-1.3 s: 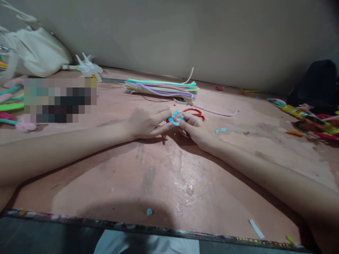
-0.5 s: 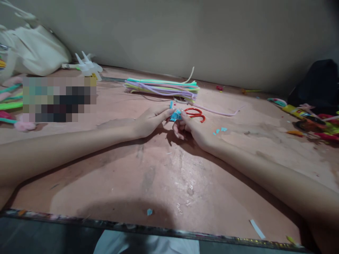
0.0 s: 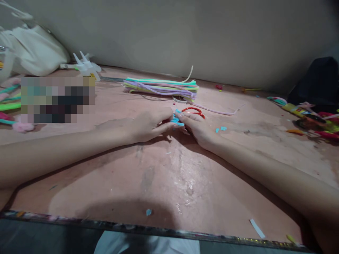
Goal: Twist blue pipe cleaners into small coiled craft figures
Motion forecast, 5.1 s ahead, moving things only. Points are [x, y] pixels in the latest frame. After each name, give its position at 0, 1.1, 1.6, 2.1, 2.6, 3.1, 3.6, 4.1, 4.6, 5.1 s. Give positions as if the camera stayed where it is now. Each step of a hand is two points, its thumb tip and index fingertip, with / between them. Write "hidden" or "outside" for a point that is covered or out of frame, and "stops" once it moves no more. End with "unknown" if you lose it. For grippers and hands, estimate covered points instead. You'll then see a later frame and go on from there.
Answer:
red-handled scissors: [192, 112] [192, 112] [192, 112] [194, 113] [195, 114] [181, 111] [182, 116] [183, 121] [183, 124] [183, 120]
blue coiled pipe cleaner figure: [176, 119] [175, 116] [174, 112] [171, 111] [175, 121] [175, 119] [169, 113] [170, 117] [174, 120] [173, 116]
left hand: [178, 122]/[168, 127] [180, 115]/[168, 128] [185, 115]/[177, 115] [178, 114]/[175, 111] [184, 125]/[182, 125] [185, 125]/[177, 129] [179, 102]/[171, 117] [178, 109]/[167, 125] [174, 124]/[170, 131] [174, 122]/[163, 133]

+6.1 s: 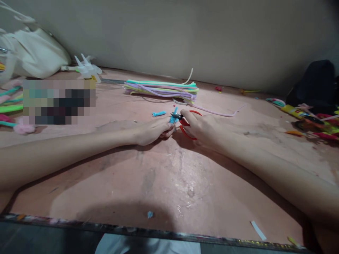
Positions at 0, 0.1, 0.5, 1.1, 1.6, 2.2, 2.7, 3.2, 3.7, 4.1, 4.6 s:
red-handled scissors: [184, 122] [184, 122] [184, 125] [185, 124] [187, 120] [200, 112] stops
blue coiled pipe cleaner figure: [174, 117] [174, 117] [174, 118] [174, 118] [174, 120] [171, 124] [175, 123] [174, 124] [174, 124] [174, 125] [171, 126]
left hand: [175, 123]/[163, 133] [175, 123]/[163, 133] [174, 125]/[165, 134] [173, 122]/[164, 133] [174, 124]/[165, 132] [180, 130]/[164, 137] [181, 128]/[168, 140] [180, 131]/[170, 138] [181, 129]/[163, 136] [181, 129]/[168, 139] [182, 135]/[173, 144]
right hand: [188, 126]/[181, 117] [186, 124]/[181, 117] [180, 126]/[178, 118] [182, 125]/[181, 121] [183, 118]/[182, 111] [168, 117]/[182, 130] [172, 119]/[176, 135] [173, 122]/[179, 134] [171, 119]/[181, 133] [177, 124]/[186, 132] [170, 126]/[177, 140]

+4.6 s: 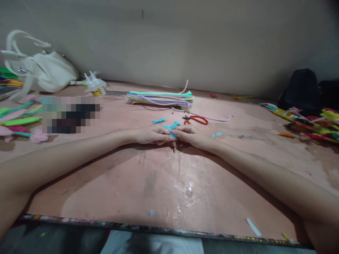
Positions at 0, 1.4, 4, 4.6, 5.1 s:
bundle of pastel pipe cleaners: [160, 99] [163, 99] [157, 82] [160, 82] [160, 81]
left hand: [180, 139]/[172, 149] [151, 98]/[146, 98] [153, 90]/[151, 86] [153, 92]/[159, 83] [155, 90]/[159, 83]
right hand: [168, 132]/[175, 145] [187, 99]/[186, 98] [199, 90]/[199, 75] [183, 81]/[178, 82] [182, 80]/[181, 77]

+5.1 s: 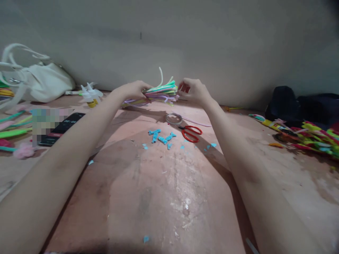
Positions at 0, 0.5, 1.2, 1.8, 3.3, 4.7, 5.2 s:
bundle of pastel pipe cleaners: [156, 93] [155, 94] [155, 96] [159, 95] [149, 106] stops
long blue pipe cleaner: hidden hidden hidden hidden [171, 101] [181, 136] [179, 132]
left hand: [151, 102]/[155, 94] [150, 102]/[155, 95] [150, 104]/[157, 97] [153, 103]/[158, 95] [158, 103]/[157, 112] [169, 137]/[161, 134] [162, 123]/[154, 131]
right hand: [178, 93]/[177, 90] [170, 99]/[171, 100] [174, 95]/[167, 94] [177, 94]/[172, 96] unknown

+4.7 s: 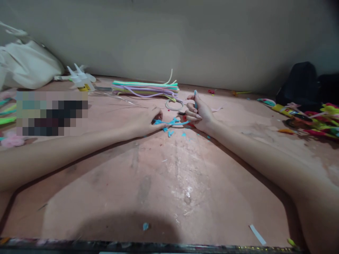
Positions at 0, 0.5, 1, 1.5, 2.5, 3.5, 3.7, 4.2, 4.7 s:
long blue pipe cleaner: [182, 123] [180, 119] [177, 111] [176, 104] [168, 126] [169, 126] [169, 125] [167, 125] [166, 128]
blue coiled pipe cleaner figure: [158, 123] [152, 126] [147, 126] [147, 126] hidden hidden hidden hidden hidden
blue coiled pipe cleaner figure: [158, 121] [156, 117] [154, 113] [154, 113] hidden hidden hidden hidden hidden
left hand: [169, 125]/[160, 122] [162, 110]/[152, 118] [156, 94]/[146, 99] [151, 93]/[139, 84] [174, 111]/[168, 114] [177, 114]/[166, 118] [174, 112]/[164, 116] [171, 106]/[158, 111] [174, 110]/[162, 113]
right hand: [192, 85]/[190, 99] [194, 83]/[192, 98] [193, 89]/[190, 90] [179, 97]/[182, 95] [168, 108]/[168, 105] [173, 102]/[169, 105] [170, 103]/[169, 106] [167, 110]/[164, 113] [164, 114]/[168, 119]

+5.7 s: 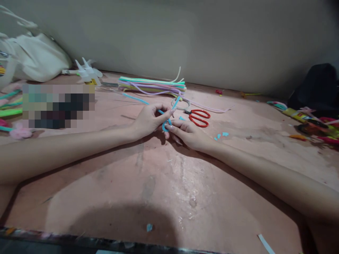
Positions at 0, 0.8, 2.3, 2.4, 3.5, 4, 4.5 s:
long blue pipe cleaner: [166, 125] [166, 126] [165, 128] [166, 131] [165, 122] [174, 115] [174, 114]
left hand: [184, 109]/[171, 117] [184, 116]/[172, 120] [183, 116]/[170, 119] [183, 114]/[169, 118] [182, 109]/[165, 112] [130, 48]/[126, 56] [175, 120]/[164, 109]
right hand: [163, 123]/[166, 137] [157, 132]/[170, 144] [158, 129]/[159, 146] [158, 123]/[161, 141] [162, 120]/[167, 135] [171, 114]/[170, 126] [169, 114]/[170, 122]

